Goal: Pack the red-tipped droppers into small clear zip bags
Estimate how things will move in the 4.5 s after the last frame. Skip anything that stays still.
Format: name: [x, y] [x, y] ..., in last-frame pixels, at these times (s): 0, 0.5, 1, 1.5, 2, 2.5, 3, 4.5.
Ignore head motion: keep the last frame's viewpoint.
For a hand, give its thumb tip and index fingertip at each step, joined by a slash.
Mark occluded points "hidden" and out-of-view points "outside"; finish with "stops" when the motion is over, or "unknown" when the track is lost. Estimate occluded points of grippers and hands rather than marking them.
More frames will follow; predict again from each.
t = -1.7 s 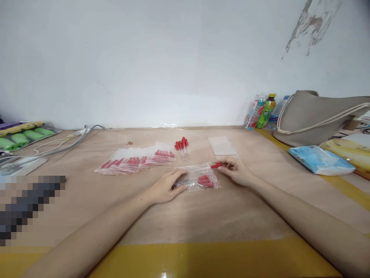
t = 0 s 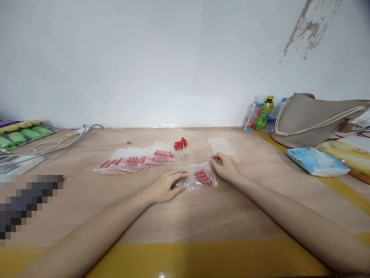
red-tipped dropper: hidden hidden [195, 149] [200, 149] [227, 157] [206, 166] [200, 169] [194, 172]
left hand: [186, 186]/[190, 175] [185, 187]/[190, 176] [185, 187]/[190, 176] [185, 187]/[190, 175] [185, 186]/[190, 176] [185, 186]/[189, 170] [186, 188]/[189, 166] [188, 191]/[192, 174]

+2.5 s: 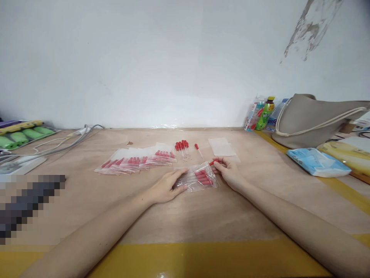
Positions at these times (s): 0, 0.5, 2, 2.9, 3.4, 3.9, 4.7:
clear zip bag: [197, 177] [197, 177] [197, 179] [219, 146] [203, 151] stops
clear zip bag: [221, 146] [221, 146] [221, 146] [221, 146] [221, 146] [221, 146] [186, 174]
red-tipped dropper: [208, 166] [201, 169] [195, 172] hidden hidden hidden hidden
left hand: [186, 187]/[190, 170] [187, 188]/[190, 167] [189, 192]/[193, 174] [187, 188]/[190, 168] [188, 188]/[190, 169] [187, 189]/[190, 172] [179, 177]/[184, 165]
right hand: [213, 162]/[214, 161] [205, 169]/[205, 168] [208, 175]/[204, 176] [229, 143]/[228, 143] [204, 151]/[210, 157] [220, 155]/[223, 157] [197, 187]/[199, 186]

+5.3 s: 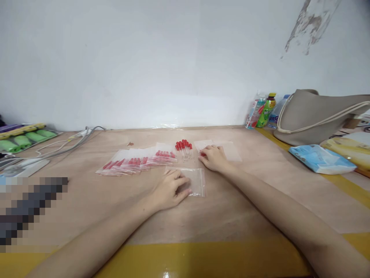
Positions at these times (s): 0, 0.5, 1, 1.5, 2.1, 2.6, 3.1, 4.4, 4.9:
clear zip bag: [190, 182] [191, 182] [194, 180] [194, 179] [192, 181] [198, 180] stops
red-tipped dropper: hidden [189, 150] [218, 158] [209, 170] [196, 181] [200, 183] [195, 186] stops
red-tipped dropper: hidden hidden hidden hidden hidden hidden hidden [199, 149] [218, 167]
left hand: [191, 191]/[191, 182] [185, 187]/[191, 179] [188, 192]/[193, 179] [189, 192]/[193, 176] [188, 191]/[194, 175] [180, 194]/[187, 177] [180, 195]/[187, 183] [179, 192]/[187, 184] [181, 193]/[187, 179]
right hand: [199, 156]/[200, 154] [191, 153]/[192, 148] [212, 163]/[223, 146] [212, 167]/[217, 165] [201, 180]/[205, 176] [213, 184]/[202, 174] [210, 179]/[208, 179] [199, 150]/[201, 141] [220, 162]/[226, 157]

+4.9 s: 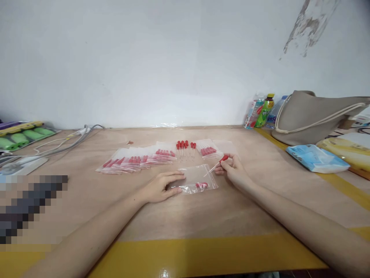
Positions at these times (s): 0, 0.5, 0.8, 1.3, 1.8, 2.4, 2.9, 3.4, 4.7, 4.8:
red-tipped dropper: [217, 165] [206, 176] [199, 178] [193, 180] [194, 182] [194, 181] hidden hidden hidden hidden
red-tipped dropper: [195, 149] [195, 149] [195, 149] [195, 149] [193, 149] [221, 158] [198, 178] [193, 177] hidden hidden
right hand: [219, 161]/[225, 156] [212, 176]/[211, 174] [206, 178]/[207, 177] [208, 162]/[206, 163] [191, 149]/[191, 148] [221, 154]/[227, 149] [208, 176]/[206, 174] [207, 157]/[205, 158] unknown

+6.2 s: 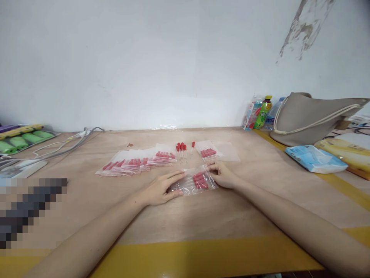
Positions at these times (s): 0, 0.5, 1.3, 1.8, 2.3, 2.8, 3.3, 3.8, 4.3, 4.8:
clear zip bag: [195, 181] [196, 181] hidden hidden hidden [195, 180] [194, 180] [195, 179] [210, 148] [207, 149]
red-tipped dropper: [193, 148] [192, 148] [222, 158] [218, 163] [207, 168] [200, 169] [195, 171] hidden hidden hidden
right hand: [206, 173]/[202, 174] [194, 148]/[195, 144] [221, 156]/[230, 148] [217, 159]/[224, 157] [210, 169]/[213, 167] [201, 168]/[202, 169] [201, 171]/[200, 169] [203, 167]/[204, 170] [221, 143]/[219, 144] [220, 149]/[224, 157]

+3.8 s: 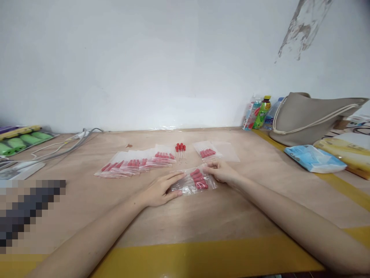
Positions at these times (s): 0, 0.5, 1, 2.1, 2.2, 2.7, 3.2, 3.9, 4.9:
clear zip bag: [206, 151] [206, 151] [206, 151] [206, 151] [206, 151] [205, 150] [222, 150] [224, 153] [224, 153]
clear zip bag: [194, 180] [209, 148] [206, 150] [206, 150] [206, 150] [204, 147] [221, 148] [223, 151] [223, 151]
clear zip bag: [227, 151] [227, 151] [227, 151] [193, 170] [191, 172] [191, 173] [195, 179] stops
red-tipped dropper: hidden hidden hidden hidden hidden hidden hidden [191, 149] [222, 163]
left hand: [181, 193]/[187, 174] [180, 188]/[182, 167] [180, 189]/[184, 171] [178, 182]/[182, 168] [180, 187]/[185, 175] [176, 190]/[186, 182] [180, 192]/[186, 184] [179, 194]/[186, 185] [180, 193]/[188, 181]
right hand: [203, 168]/[204, 170] [220, 144]/[218, 144] [220, 149]/[223, 157] [195, 175]/[197, 178] [195, 176]/[201, 185] [196, 155]/[194, 150] [208, 150]/[209, 149] [188, 148]/[190, 148] [217, 162]/[226, 152]

